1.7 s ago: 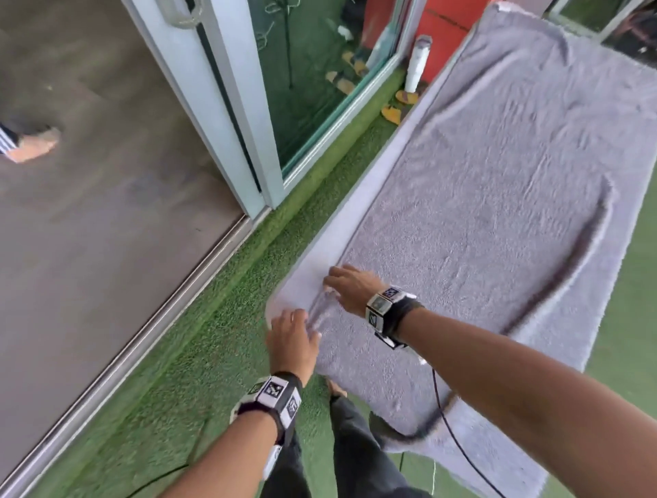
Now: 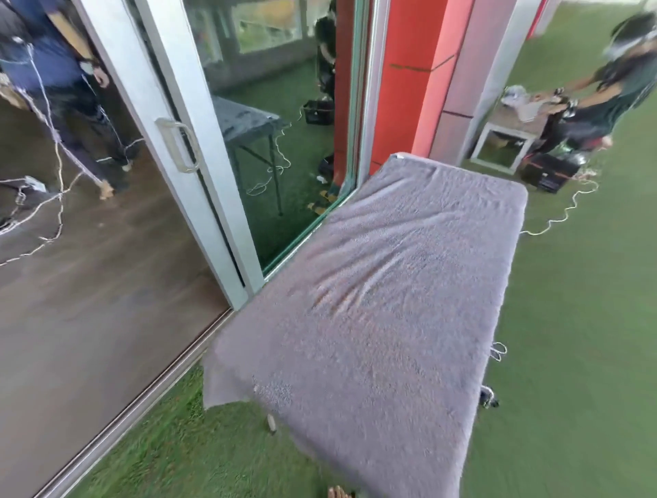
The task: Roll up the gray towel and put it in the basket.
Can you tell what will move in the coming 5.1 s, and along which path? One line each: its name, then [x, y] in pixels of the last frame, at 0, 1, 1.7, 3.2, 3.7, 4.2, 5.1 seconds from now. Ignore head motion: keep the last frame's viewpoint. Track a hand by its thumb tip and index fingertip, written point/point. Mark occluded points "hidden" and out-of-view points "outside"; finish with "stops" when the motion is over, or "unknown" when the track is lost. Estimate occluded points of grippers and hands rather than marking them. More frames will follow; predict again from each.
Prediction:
large gray towel: [385, 308] [385, 308] [385, 308] [385, 308] [385, 308] [385, 308] [444, 175]

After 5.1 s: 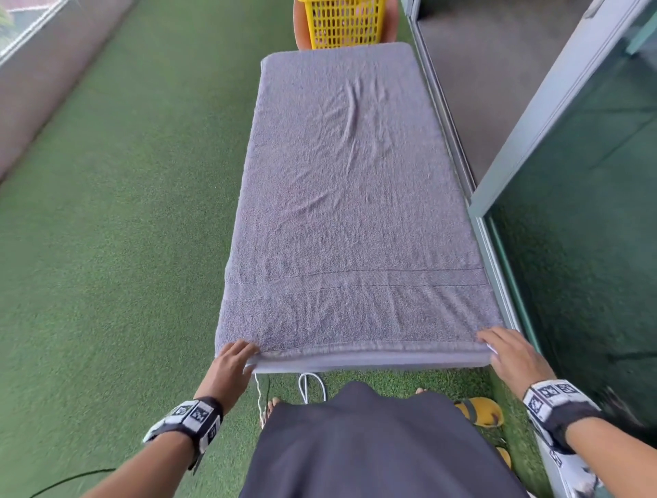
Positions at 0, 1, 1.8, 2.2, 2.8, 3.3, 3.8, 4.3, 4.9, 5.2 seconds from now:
left hand: [252, 373]/[258, 357] [222, 350]/[230, 353] [245, 379]/[252, 364] [205, 370]/[220, 361] [216, 356]/[219, 333] [237, 355]/[251, 343] [234, 340]/[233, 322] [244, 348]/[250, 345] [245, 351]/[248, 329] [235, 338]/[246, 334]
right hand: [496, 361]/[478, 345] [506, 330]/[500, 348] [492, 356]/[486, 349] [494, 348]/[488, 349] [495, 340]/[494, 328] [490, 343]/[479, 330] [495, 326]/[491, 323] [487, 341]/[476, 337] [477, 356]/[470, 340] [482, 334]/[472, 324]

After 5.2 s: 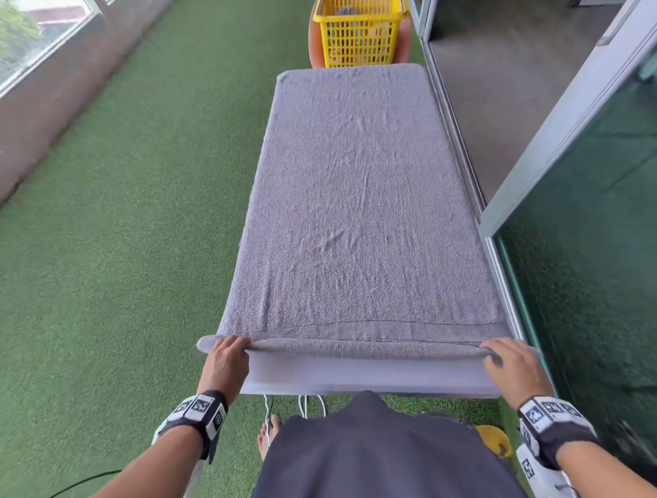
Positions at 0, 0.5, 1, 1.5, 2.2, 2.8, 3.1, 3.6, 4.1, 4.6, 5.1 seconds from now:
large gray towel: [364, 224] [362, 218] [362, 209] [359, 196] [359, 194] [359, 215] stops
left hand: [237, 356]/[249, 352] [252, 362]/[259, 347] [246, 337]/[249, 327] [252, 323]/[255, 330] [253, 343]/[259, 318] [254, 360]/[259, 355] [246, 358]/[256, 336] [251, 349]/[262, 347] [263, 357]/[267, 339] [267, 336]/[266, 333] [266, 324]/[271, 311]
right hand: [493, 364]/[483, 352] [485, 368]/[475, 352] [489, 340]/[483, 330] [472, 321]/[471, 324] [470, 323]/[460, 310] [485, 368]/[476, 355] [491, 353]/[482, 338] [482, 360]/[472, 350] [473, 358]/[467, 342] [469, 338]/[461, 325] [466, 316]/[455, 307]

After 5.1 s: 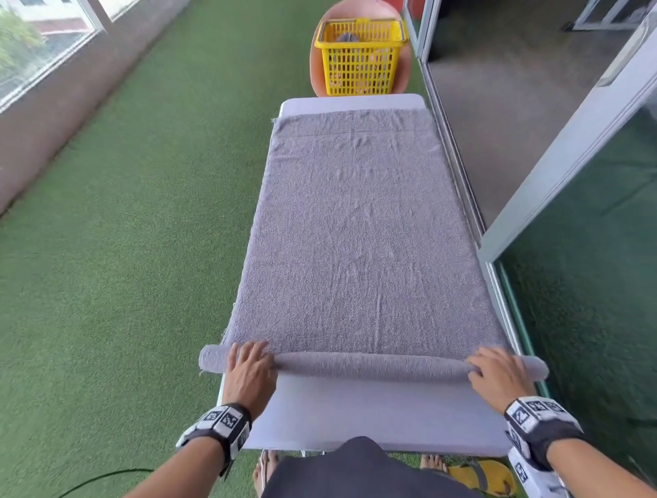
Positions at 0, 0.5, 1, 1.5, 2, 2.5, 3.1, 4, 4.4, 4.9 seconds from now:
large gray towel: [364, 262] [365, 264] [366, 264] [366, 265] [365, 263] [367, 270] [363, 278] [367, 325] stops
left hand: [266, 373]/[271, 358] [268, 361]/[274, 354] [280, 347]/[278, 324] [288, 358]/[281, 339] [298, 367]/[289, 337] [296, 377]/[291, 347] [266, 381]/[278, 356] [285, 447]/[281, 412] [295, 440]/[290, 401] [289, 434]/[293, 400]
right hand: [473, 368]/[461, 357] [465, 373]/[454, 358] [469, 358]/[463, 340] [461, 357]/[462, 338] [460, 367]/[464, 340] [461, 375]/[463, 344] [463, 387]/[457, 356] [479, 450]/[476, 410] [470, 445]/[470, 400] [473, 434]/[465, 390]

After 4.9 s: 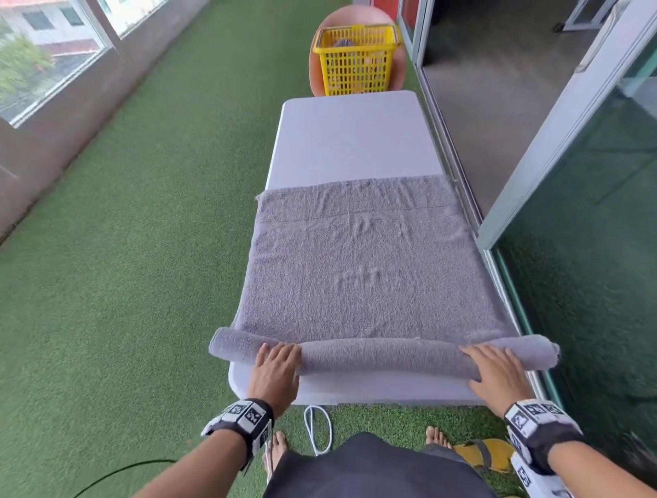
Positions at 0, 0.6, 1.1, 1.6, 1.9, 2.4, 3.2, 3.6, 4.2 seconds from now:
large gray towel: [368, 293] [366, 305] [366, 310] [369, 307] [370, 299] [371, 305] [372, 329] [372, 330] [371, 292]
left hand: [297, 387]/[300, 358] [297, 375]/[295, 363] [300, 380]/[285, 354] [301, 386]/[300, 348] [305, 330]/[295, 306] [297, 335]/[289, 308] [284, 335]/[283, 327] [286, 337]/[283, 333] [284, 289]/[274, 267]
right hand: [465, 382]/[457, 344] [462, 381]/[454, 349] [462, 385]/[465, 342] [459, 379]/[464, 337] [463, 329]/[458, 310] [451, 335]/[449, 311] [467, 344]/[453, 319] [456, 339]/[443, 322] [441, 276]/[447, 261]

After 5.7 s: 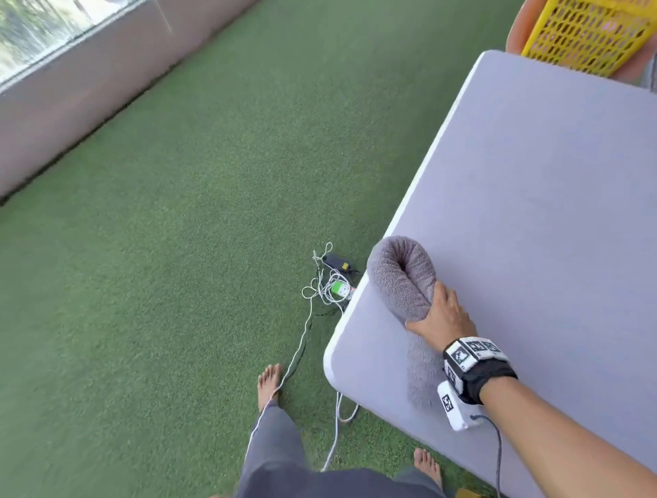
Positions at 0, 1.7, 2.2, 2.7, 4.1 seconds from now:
small rolled gray towel: outside outside outside outside [554, 50]
small rolled gray towel: hidden [626, 12] [626, 12] [626, 12] [601, 57]

